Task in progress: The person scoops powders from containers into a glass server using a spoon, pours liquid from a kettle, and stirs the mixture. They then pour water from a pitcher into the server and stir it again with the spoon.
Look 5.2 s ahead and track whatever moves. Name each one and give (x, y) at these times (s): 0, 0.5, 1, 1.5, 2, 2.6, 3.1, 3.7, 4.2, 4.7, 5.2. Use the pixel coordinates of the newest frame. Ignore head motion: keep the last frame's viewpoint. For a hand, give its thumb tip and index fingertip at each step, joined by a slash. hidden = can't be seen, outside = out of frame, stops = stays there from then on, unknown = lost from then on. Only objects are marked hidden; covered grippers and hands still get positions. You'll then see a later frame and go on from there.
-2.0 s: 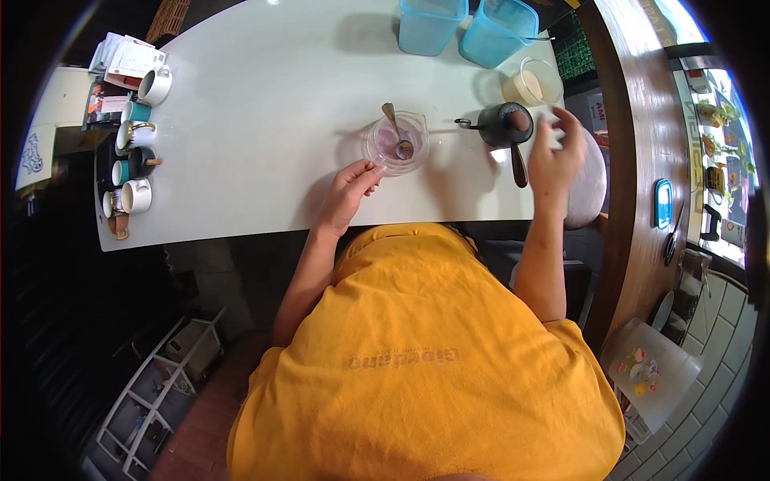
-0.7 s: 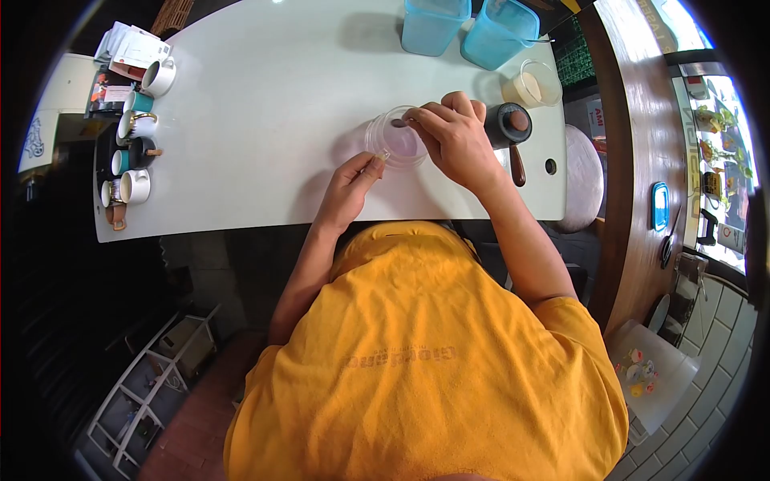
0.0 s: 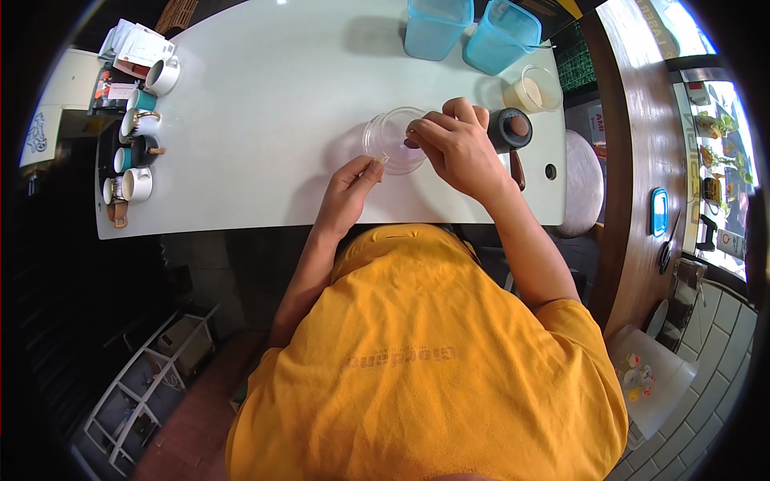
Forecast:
clear glass server: (396, 142) (395, 141) (389, 137) (386, 129) (389, 132) (386, 134) (388, 134) stops
long metal spoon: (410, 139) (412, 143) (403, 140) (411, 135) (404, 117) (403, 122) (411, 140) (413, 141) (406, 121) (410, 126) (417, 138)
right hand: (421, 141)/(413, 133) (414, 137)/(407, 129) (413, 141)/(404, 132) (426, 129)/(427, 123) (422, 134)/(414, 121) (425, 134)/(417, 124) (425, 139)/(423, 128) (429, 136)/(428, 126) (420, 136)/(415, 124) (424, 130)/(422, 120) (442, 132)/(442, 127)

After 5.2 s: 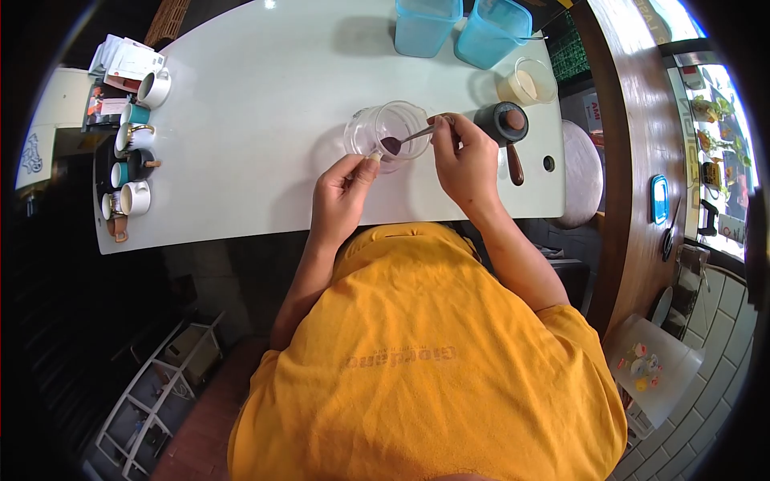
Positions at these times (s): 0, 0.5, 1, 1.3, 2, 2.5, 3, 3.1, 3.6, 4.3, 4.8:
clear glass server: (386, 136) (402, 123) (428, 130) (433, 134) (417, 136) (393, 147) (400, 174) (416, 196) (534, 317) (545, 343) (531, 333)
long metal spoon: (411, 137) (432, 140) (464, 159) (558, 167) (483, 175) (481, 172) (483, 172) stops
translucent floral plastic pitcher: (651, 369) (651, 369) (651, 369) (651, 369) (651, 369) (651, 369) (651, 369) (651, 369) (651, 369) (656, 368) (641, 352)
left hand: (374, 162)/(376, 173) (366, 147)/(370, 166) (386, 151)/(387, 169) (392, 151)/(389, 173) (373, 151)/(366, 171) (349, 164)/(345, 182) (354, 192)/(348, 211) (368, 213)/(361, 232) (504, 328)/(483, 340) (514, 353)/(492, 363) (489, 343)/(470, 353)
right hand: (436, 131)/(436, 125) (462, 187)/(462, 174) (492, 211)/(495, 201) (583, 216)/(579, 201) (500, 207)/(497, 202) (490, 205)/(495, 202) (491, 208)/(496, 204) (501, 217)/(507, 214) (614, 390)/(617, 392) (651, 431)/(643, 416) (679, 425)/(661, 413)

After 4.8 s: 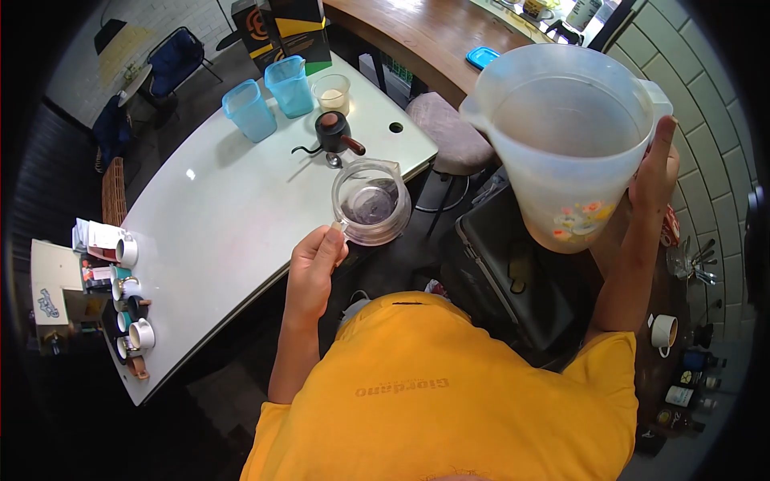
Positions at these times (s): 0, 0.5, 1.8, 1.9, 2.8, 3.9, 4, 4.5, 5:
clear glass server: (372, 201) (367, 212) (358, 235) (360, 236) (372, 235) (375, 230) (375, 230) (375, 226) (381, 223)
translucent floral plastic pitcher: (565, 144) (505, 149) (496, 153) (497, 152) (510, 153) (511, 150) stops
left hand: (333, 228)/(340, 254) (332, 240)/(339, 269) (335, 261)/(343, 288) (338, 262)/(346, 287) (350, 258)/(358, 282) (355, 252)/(362, 276) (355, 251)/(361, 275) (352, 246)/(359, 272) (355, 240)/(354, 270)
right hand: (670, 116)/(647, 145) (618, 61)/(611, 116) (602, 43)/(608, 97) (596, 41)/(606, 97) (599, 49)/(611, 102) (586, 49)/(602, 98) unknown

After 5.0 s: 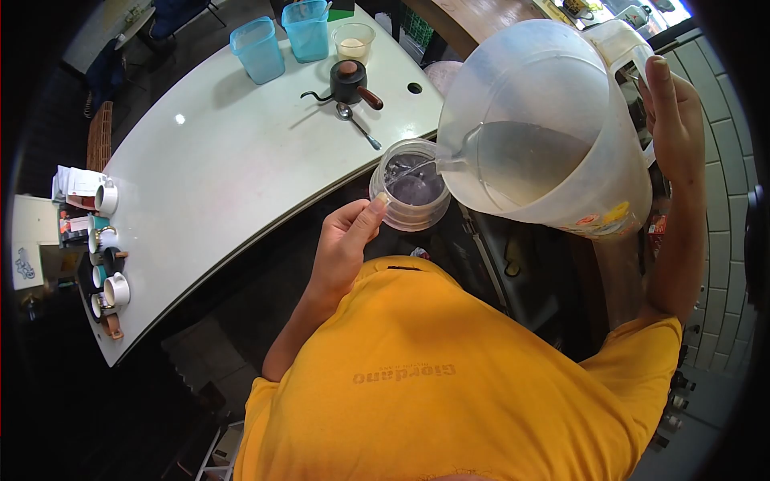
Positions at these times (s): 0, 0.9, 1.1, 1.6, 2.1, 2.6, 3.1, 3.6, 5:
clear glass server: (410, 185) (413, 186) (416, 187) (416, 188) (406, 192) (397, 195) (390, 206) (379, 208) (354, 160)
translucent floral plastic pitcher: (549, 131) (554, 131) (556, 131) (557, 132) (542, 128) (529, 119) (516, 117) (503, 118) (497, 92)
left hand: (378, 200)/(372, 234) (387, 202)/(378, 237) (389, 204)/(381, 237) (391, 207)/(387, 240) (386, 212)/(384, 247) (379, 217)/(383, 250) (373, 228)/(378, 263) (364, 232)/(369, 266) (330, 178)/(332, 211)
right hand: (657, 63)/(655, 110) (656, 65)/(653, 110) (656, 67)/(653, 109) (659, 68)/(654, 110) (652, 55)/(647, 94) (636, 29)/(634, 74) (619, 18)/(621, 60) (615, 10)/(618, 55) (601, 3)/(613, 50)

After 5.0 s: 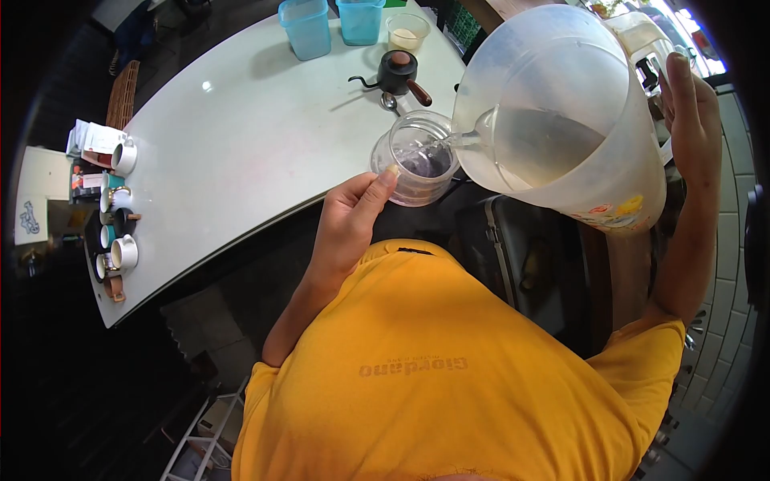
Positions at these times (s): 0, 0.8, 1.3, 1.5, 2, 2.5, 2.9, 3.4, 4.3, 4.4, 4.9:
clear glass server: (415, 159) (465, 187) (488, 215) (497, 221) (518, 235) (520, 238) (522, 240) (521, 237) (519, 232) stops
translucent floral plastic pitcher: (561, 118) (594, 172) (607, 207) (612, 219) (624, 239) (628, 252) (628, 256) (627, 259) (625, 252) stops
left hand: (387, 173)/(384, 207) (436, 196)/(425, 229) (463, 224)/(439, 252) (472, 230)/(449, 258) (493, 242)/(468, 267) unknown
right hand: (673, 61)/(671, 104) (711, 141)/(686, 151) (720, 189)/(697, 201) (721, 206)/(701, 219) (728, 233)/(707, 220) (724, 249)/(708, 272) (724, 256)/(706, 276) (723, 259)/(704, 277) (723, 252)/(705, 271) (723, 251)/(704, 271) (718, 249)/(699, 258)

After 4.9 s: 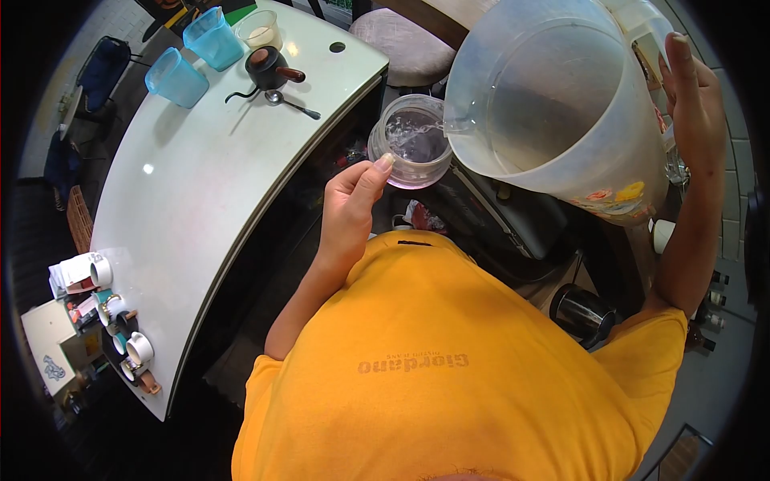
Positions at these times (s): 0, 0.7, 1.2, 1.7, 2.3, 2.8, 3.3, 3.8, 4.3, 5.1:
clear glass server: (410, 142) (409, 147) (413, 149) (431, 132) (443, 131) (425, 119) (348, 124) (182, 204) (166, 186) (186, 162)
long metal spoon: (292, 105) (292, 105) (292, 105) (292, 105) (292, 105) (292, 105) (292, 105) (288, 105) (255, 104) (188, 146)
translucent floral plastic pitcher: (555, 102) (557, 109) (563, 123) (621, 110) (623, 71) (615, 70) stops
left hand: (384, 164)/(374, 196) (381, 168)/(381, 196) (386, 165)/(378, 198) (390, 144)/(380, 183) (390, 148)/(383, 183) (374, 148)/(371, 181) (310, 176)/(317, 208) (195, 234)/(202, 256) (181, 206)/(185, 227) (198, 186)/(205, 202)
right hand: (672, 45)/(660, 74) (672, 48)/(663, 89) (691, 85)/(661, 108) (721, 138)/(686, 139) (695, 121)/(665, 115) (689, 132)/(666, 119) (474, 81)/(477, 75) (305, 119)/(321, 109) (282, 92)/(288, 96) (198, 141)/(188, 140)

